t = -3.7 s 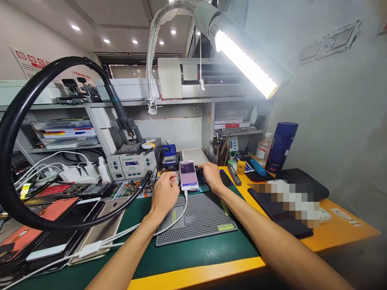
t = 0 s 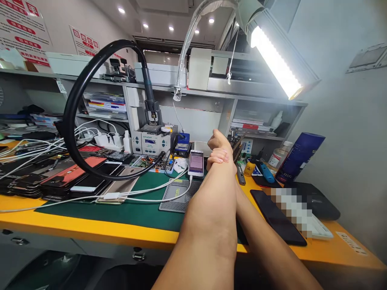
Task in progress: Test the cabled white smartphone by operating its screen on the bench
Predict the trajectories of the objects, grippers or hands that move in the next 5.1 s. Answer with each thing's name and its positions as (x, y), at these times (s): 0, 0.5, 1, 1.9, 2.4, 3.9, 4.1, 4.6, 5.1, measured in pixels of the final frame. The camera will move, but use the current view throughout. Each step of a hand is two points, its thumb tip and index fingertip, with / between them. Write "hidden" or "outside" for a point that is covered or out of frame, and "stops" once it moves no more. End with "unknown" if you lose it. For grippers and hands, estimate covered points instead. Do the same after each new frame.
white smartphone with charging cable: (196, 163) (196, 163) (196, 163) (196, 163) (196, 163) (195, 151) (194, 152) (196, 155) (194, 160)
left hand: (218, 134)/(231, 140) (247, 140)/(242, 147) (183, 135)/(176, 143) (172, 145)/(167, 153) (182, 152)/(179, 155) (182, 139)/(197, 147) (182, 139)/(198, 148) (185, 141)/(200, 151) (185, 146)/(198, 156)
right hand: (220, 156)/(227, 153) (215, 156)/(218, 161) (219, 152)/(213, 165) (203, 158)/(197, 166) unknown

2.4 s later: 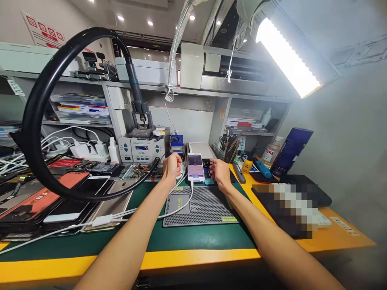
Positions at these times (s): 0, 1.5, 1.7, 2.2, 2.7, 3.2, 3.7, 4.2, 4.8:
white smartphone with charging cable: (195, 167) (194, 155) (194, 157) (196, 159) (194, 164) stops
left hand: (180, 158)/(178, 161) (181, 144)/(197, 150) (180, 144)/(198, 152) (184, 146)/(201, 155) (183, 151)/(198, 160) (184, 154)/(198, 161) (188, 157)/(198, 161) (191, 157)/(199, 162) (192, 157)/(200, 162)

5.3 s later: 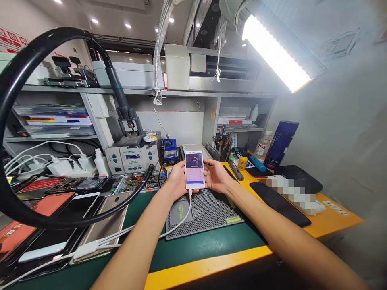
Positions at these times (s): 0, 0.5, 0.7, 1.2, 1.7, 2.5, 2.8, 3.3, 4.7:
white smartphone with charging cable: (194, 170) (196, 170) (196, 170) (195, 169) (194, 169) (201, 172) (200, 175) (206, 177) (196, 168)
left hand: (189, 161)/(197, 166) (192, 161)/(199, 167) (192, 161)/(200, 167) (189, 161)/(197, 165) (188, 161)/(197, 164) (192, 159)/(205, 168) (191, 159)/(205, 168) (197, 155)/(215, 168) (196, 175)/(201, 165)
right hand: (202, 162)/(199, 166) (204, 160)/(202, 167) (205, 160)/(202, 166) (204, 165)/(200, 167) (203, 166)/(200, 167) (216, 149)/(215, 144) (207, 154)/(195, 148) (213, 127)/(190, 136) (212, 152)/(212, 157)

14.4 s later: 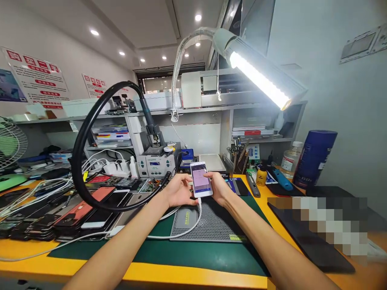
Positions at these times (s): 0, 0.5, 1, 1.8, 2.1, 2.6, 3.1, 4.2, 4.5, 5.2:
white smartphone with charging cable: (201, 180) (199, 180) (204, 179) (196, 183) stops
left hand: (193, 182)/(197, 181) (189, 181)/(197, 178) (190, 171)/(201, 179) (185, 170)/(198, 178) stops
right hand: (203, 175)/(197, 175) (201, 179)/(196, 175) (202, 176)/(198, 176) (198, 184)/(196, 178) (200, 181)/(197, 177) (199, 181)/(193, 176) (198, 181)/(191, 176) (199, 178)/(193, 176) (199, 176)/(192, 176) (196, 188)/(193, 179)

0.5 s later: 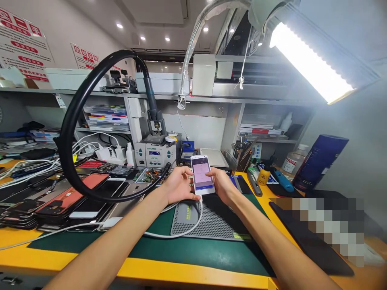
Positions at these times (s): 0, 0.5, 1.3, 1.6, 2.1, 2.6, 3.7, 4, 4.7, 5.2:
left hand: (194, 175)/(202, 173) (196, 164)/(206, 174) (190, 163)/(202, 172) stops
right hand: (206, 174)/(200, 169) (207, 171)/(202, 170) (203, 179)/(200, 172) (204, 176)/(200, 171) (205, 176)/(197, 170) (204, 176)/(195, 169) (203, 173)/(196, 170) (204, 170)/(196, 170) (200, 182)/(196, 173) (204, 179)/(198, 172)

